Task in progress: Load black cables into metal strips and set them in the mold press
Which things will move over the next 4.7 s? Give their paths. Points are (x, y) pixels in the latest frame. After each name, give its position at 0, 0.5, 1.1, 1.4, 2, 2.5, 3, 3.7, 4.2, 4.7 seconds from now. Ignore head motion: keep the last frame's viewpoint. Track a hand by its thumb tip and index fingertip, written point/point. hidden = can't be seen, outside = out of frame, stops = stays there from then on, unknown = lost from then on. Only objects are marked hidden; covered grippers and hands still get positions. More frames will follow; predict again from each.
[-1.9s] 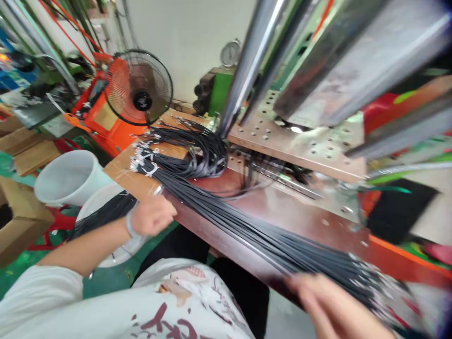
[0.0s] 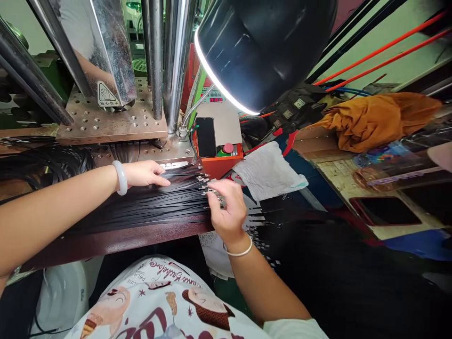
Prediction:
slotted metal strip: (168, 167) (168, 167) (168, 167) (168, 167) (157, 192) (159, 191) (160, 190) (163, 190) (161, 190) (154, 189)
bunch of black cables: (177, 176) (139, 185) (122, 172) (139, 178) (156, 207) (161, 210) (160, 211) (159, 213) (161, 211) (152, 213)
left hand: (174, 185)/(161, 186) (157, 172)/(165, 173) (146, 159)/(150, 157) (149, 165)/(152, 167) (146, 182)/(154, 187) (152, 193)/(159, 198) (139, 185)/(147, 188) (139, 190)/(150, 192) (142, 192)/(150, 192) (132, 187)/(146, 188)
right hand: (206, 193)/(203, 182) (157, 169)/(152, 163) (148, 174)/(147, 169) (158, 175)/(159, 181) (163, 188)/(161, 191) (176, 182)/(169, 177) (170, 185)/(165, 189) (178, 182)/(177, 183) (181, 184)/(173, 189) (180, 187)/(171, 190)

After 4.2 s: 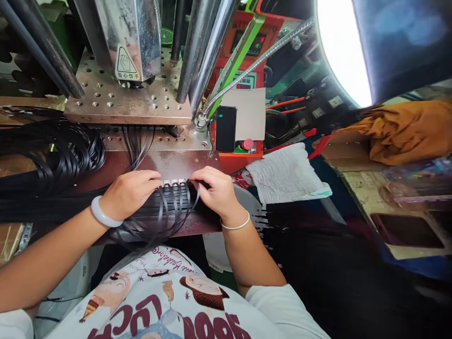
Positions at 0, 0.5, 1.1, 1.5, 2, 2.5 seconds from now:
slotted metal strip: (173, 183) (167, 181) (170, 184) (165, 184) stops
bunch of black cables: (173, 206) (163, 207) (171, 209) stops
left hand: (155, 184)/(162, 184) (144, 177)/(159, 180) (147, 187)/(161, 179) (134, 180)/(144, 166) (135, 182)/(144, 171) (135, 184)/(145, 170)

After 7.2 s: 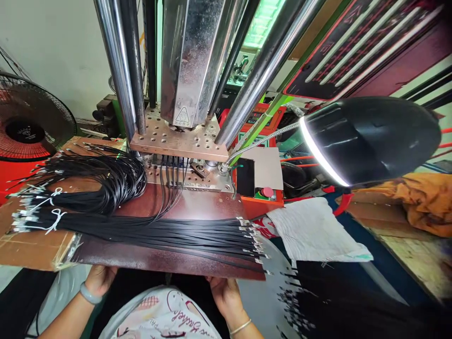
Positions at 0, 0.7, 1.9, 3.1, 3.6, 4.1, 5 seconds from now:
slotted metal strip: (196, 186) (193, 187) (206, 195) stops
bunch of black cables: hidden hidden (231, 218) (212, 212) (197, 212) (197, 216) (185, 213)
left hand: (118, 248)/(113, 240) (182, 224)/(190, 224) (231, 225)/(210, 221) (201, 221)/(193, 219) (192, 219)/(188, 220) (210, 207)/(214, 208) (196, 203)/(198, 206)
right hand: (227, 269)/(220, 267) (214, 193)/(207, 187) (287, 237)/(283, 226) (230, 220)/(225, 206) (207, 220)/(202, 206) unknown

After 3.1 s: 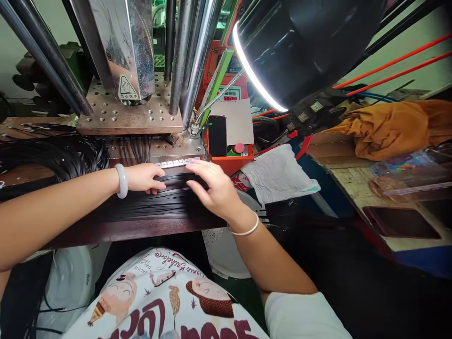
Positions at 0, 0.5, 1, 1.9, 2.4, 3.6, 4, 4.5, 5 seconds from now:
slotted metal strip: (176, 163) (176, 163) (176, 163) (176, 163) (168, 192) (170, 190) (178, 190) (171, 190) (170, 190)
bunch of black cables: (174, 177) (164, 181) (157, 185) (154, 184) (169, 207) (170, 211) (174, 211) (172, 211) (170, 211)
left hand: (167, 188)/(159, 188) (160, 188)/(157, 190) (166, 172)/(173, 172) (161, 172)/(165, 175) (158, 186)/(170, 189) (155, 185)/(161, 189) (157, 192)/(161, 192) (150, 180)/(158, 184) (148, 188)/(155, 191)
right hand: (191, 181)/(185, 168) (173, 186)/(166, 173) unknown

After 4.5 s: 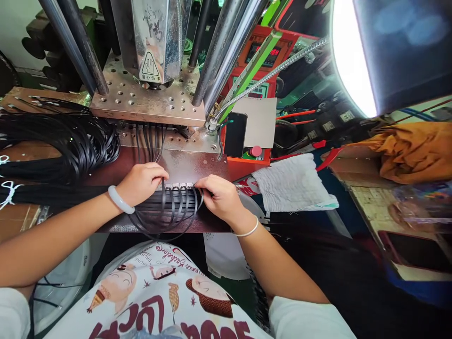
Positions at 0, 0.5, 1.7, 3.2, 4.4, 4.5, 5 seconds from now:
slotted metal strip: hidden (151, 111) (164, 117) (180, 145) stops
slotted metal strip: (180, 186) (180, 185) (180, 188) (159, 151) (148, 107) (148, 107) hidden
bunch of black cables: (149, 144) (149, 144) (167, 156) hidden hidden hidden hidden
bunch of black cables: (179, 207) (177, 208) (182, 210) (163, 180) (146, 140) stops
left hand: (161, 173)/(170, 179) (158, 181)/(166, 185) (147, 129)/(142, 125) (134, 154)/(134, 154) unknown
right hand: (205, 188)/(195, 191) (204, 188)/(196, 190) (179, 116)/(179, 122) (181, 149)/(181, 149) (223, 204)/(227, 208) (209, 231)/(209, 232) (203, 227)/(196, 220)

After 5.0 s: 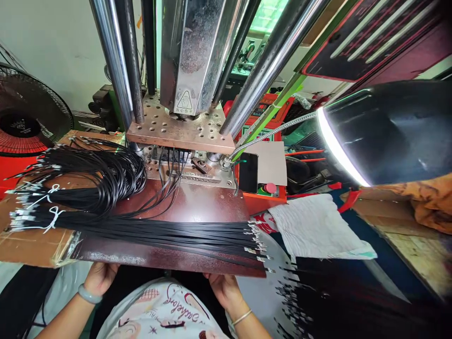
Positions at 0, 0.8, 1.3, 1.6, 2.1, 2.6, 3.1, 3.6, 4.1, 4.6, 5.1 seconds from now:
slotted metal strip: (198, 179) (202, 177) (227, 198) (227, 198) (227, 198) (227, 198) (227, 198) (227, 198) (209, 216) (205, 214) (209, 216)
bunch of black cables: hidden hidden (221, 219) (217, 219) (223, 224) (203, 231) (176, 187) (192, 206) (204, 236) (201, 238) (205, 240)
left hand: (112, 243)/(110, 233) (189, 231)/(191, 220) (212, 228)/(195, 223) (202, 237)/(197, 225) (224, 238)/(214, 228) (225, 214)/(234, 221) (208, 185)/(206, 185) (202, 193)/(204, 196) (204, 210)/(207, 216) (195, 208)/(196, 212) (201, 218)/(199, 222)
right hand: (226, 268)/(215, 259) (219, 182)/(217, 173) (264, 204)/(261, 192) (292, 219)/(288, 212) (237, 224)/(230, 216) unknown

